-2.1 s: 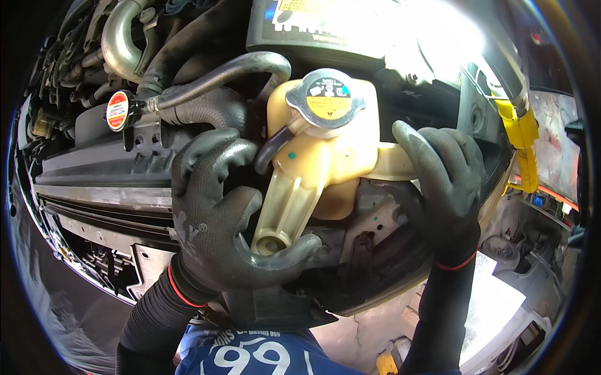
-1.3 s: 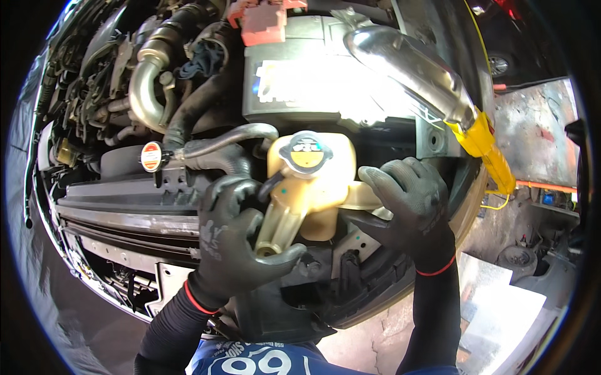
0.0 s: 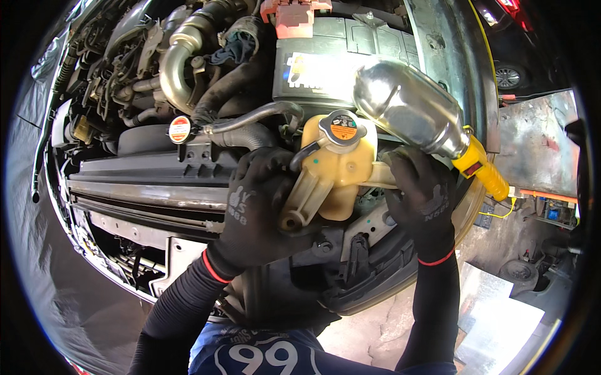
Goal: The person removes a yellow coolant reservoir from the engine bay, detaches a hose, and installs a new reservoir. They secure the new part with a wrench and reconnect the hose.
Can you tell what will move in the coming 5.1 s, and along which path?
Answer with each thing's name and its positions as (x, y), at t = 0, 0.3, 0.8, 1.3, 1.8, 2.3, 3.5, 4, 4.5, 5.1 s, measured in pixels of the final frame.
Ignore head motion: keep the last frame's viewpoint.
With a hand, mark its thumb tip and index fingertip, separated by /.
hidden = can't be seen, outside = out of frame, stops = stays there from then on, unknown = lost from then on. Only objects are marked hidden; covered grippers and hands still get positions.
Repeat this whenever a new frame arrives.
yellow coolant reservoir: (338, 166) (337, 166) (336, 164) (337, 163) (335, 162) (337, 163) (338, 168) (360, 175) (353, 174) (345, 171)
work light with yellow handle: (439, 131) (439, 131) (447, 106) hidden outside outside hidden outside stops
left hand: (312, 228)/(301, 181) (304, 236)/(297, 186) (312, 230)/(292, 190) (324, 222)/(304, 178) (324, 226)/(310, 192) (318, 223)/(308, 190) (295, 226)/(291, 195) (308, 263)/(285, 227) (326, 245)/(314, 210) (318, 254)/(308, 212)
right hand: (390, 188)/(388, 153) (392, 203)/(396, 165) (466, 150)/(490, 115) unknown

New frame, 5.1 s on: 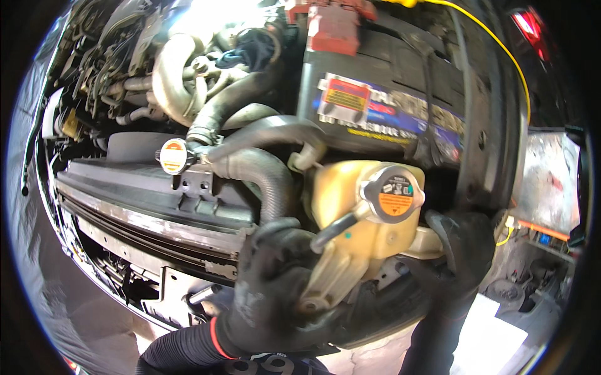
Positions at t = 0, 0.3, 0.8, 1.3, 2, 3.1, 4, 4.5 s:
yellow coolant reservoir: (366, 220) (351, 217) (340, 198) (358, 193) (333, 189) (327, 186) (370, 208) (372, 210)
left hand: (328, 304)/(323, 264) (318, 304)/(310, 272) (310, 294)/(295, 266) (289, 305)/(276, 267) (333, 259)/(305, 196) (327, 276)/(307, 230) (250, 274)/(225, 225) (351, 296)/(331, 241)
right hand: (401, 256)/(435, 219) (397, 255)/(429, 218) (397, 242)/(424, 210) (405, 229)/(431, 198) (389, 228)/(409, 185) (390, 206)/(407, 166) (417, 233)/(443, 197) (405, 243)/(437, 209)

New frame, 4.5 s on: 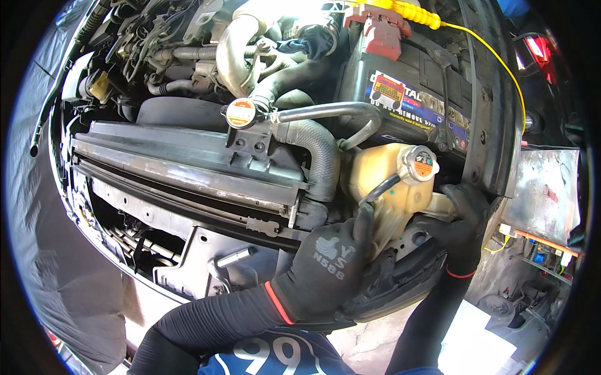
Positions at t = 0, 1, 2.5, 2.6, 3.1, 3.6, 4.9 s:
thin black rubber hose: (343, 109) (343, 109) (343, 109) (343, 109) (343, 109) (343, 109) (380, 105)
left hand: (376, 260)/(364, 206) (391, 242)/(379, 196) (138, 257)/(123, 243) (143, 266)/(131, 256) outside (238, 364)/(239, 363) (150, 259)/(138, 244)
right hand: (419, 221)/(447, 191) (425, 219)/(446, 191) (446, 206)/(462, 182) (444, 206)/(460, 182) (449, 205)/(469, 194) (468, 210)/(478, 200) (362, 115)/(355, 96)

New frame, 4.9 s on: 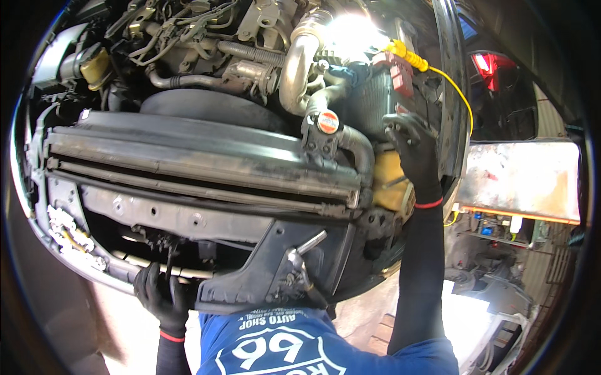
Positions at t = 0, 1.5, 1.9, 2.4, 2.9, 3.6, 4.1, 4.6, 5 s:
yellow coolant reservoir: (391, 180) (391, 180) (391, 180) (391, 180) (391, 180) (403, 174) (397, 176) (397, 174) (402, 174)
left hand: (171, 280)/(154, 266) (382, 251)/(393, 233) (149, 283)/(141, 275) (141, 295)/(133, 285) (167, 280)/(160, 264) (407, 188)/(404, 166) (404, 175)/(409, 138) (404, 175)/(401, 143) (403, 175)/(403, 146)
right hand: (394, 131)/(391, 119) (421, 242)/(432, 232) outside outside outside (396, 194)/(418, 166) (398, 191)/(413, 178) stops

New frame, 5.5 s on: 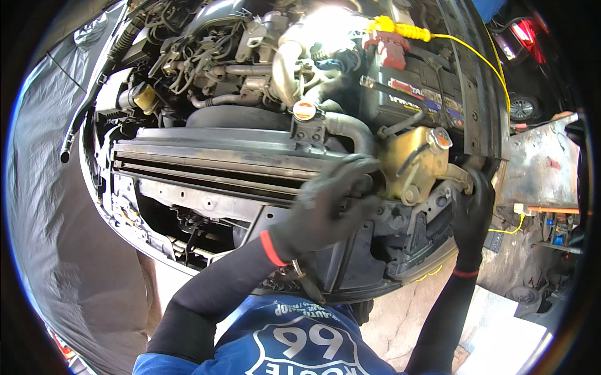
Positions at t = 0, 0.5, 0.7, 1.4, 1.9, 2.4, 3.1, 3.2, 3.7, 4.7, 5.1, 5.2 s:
thin black rubber hose: (404, 98) (404, 98) (404, 98) (387, 97) (408, 97) stops
left hand: (369, 201)/(367, 162) (224, 137)/(223, 119) (285, 105)/(284, 98) (327, 92)/(317, 86) (316, 87)/(297, 84) (308, 111)/(287, 100) (310, 108)/(279, 105) (311, 107)/(279, 106) (302, 95)/(278, 100) (309, 94)/(286, 91) (297, 124)/(308, 98) (296, 125)/(310, 96)
right hand: (450, 193)/(469, 171) (483, 191)/(495, 180) (490, 179)/(499, 170) (486, 177)/(490, 168) (483, 171)/(487, 163) (475, 158)/(480, 157) (470, 156)/(477, 155) stops

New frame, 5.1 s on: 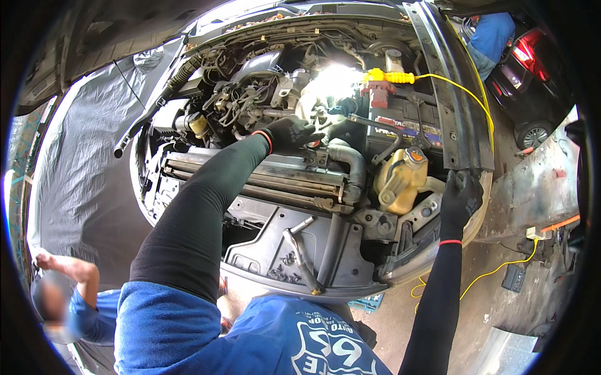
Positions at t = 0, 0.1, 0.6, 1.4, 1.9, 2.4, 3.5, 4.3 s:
left hand: (312, 155)/(320, 136) (311, 155)/(322, 134) (321, 155)/(319, 137) (323, 149)/(312, 136) (327, 150)/(311, 136) (330, 148)/(310, 135) (330, 152)/(310, 135) (328, 146)/(309, 133)

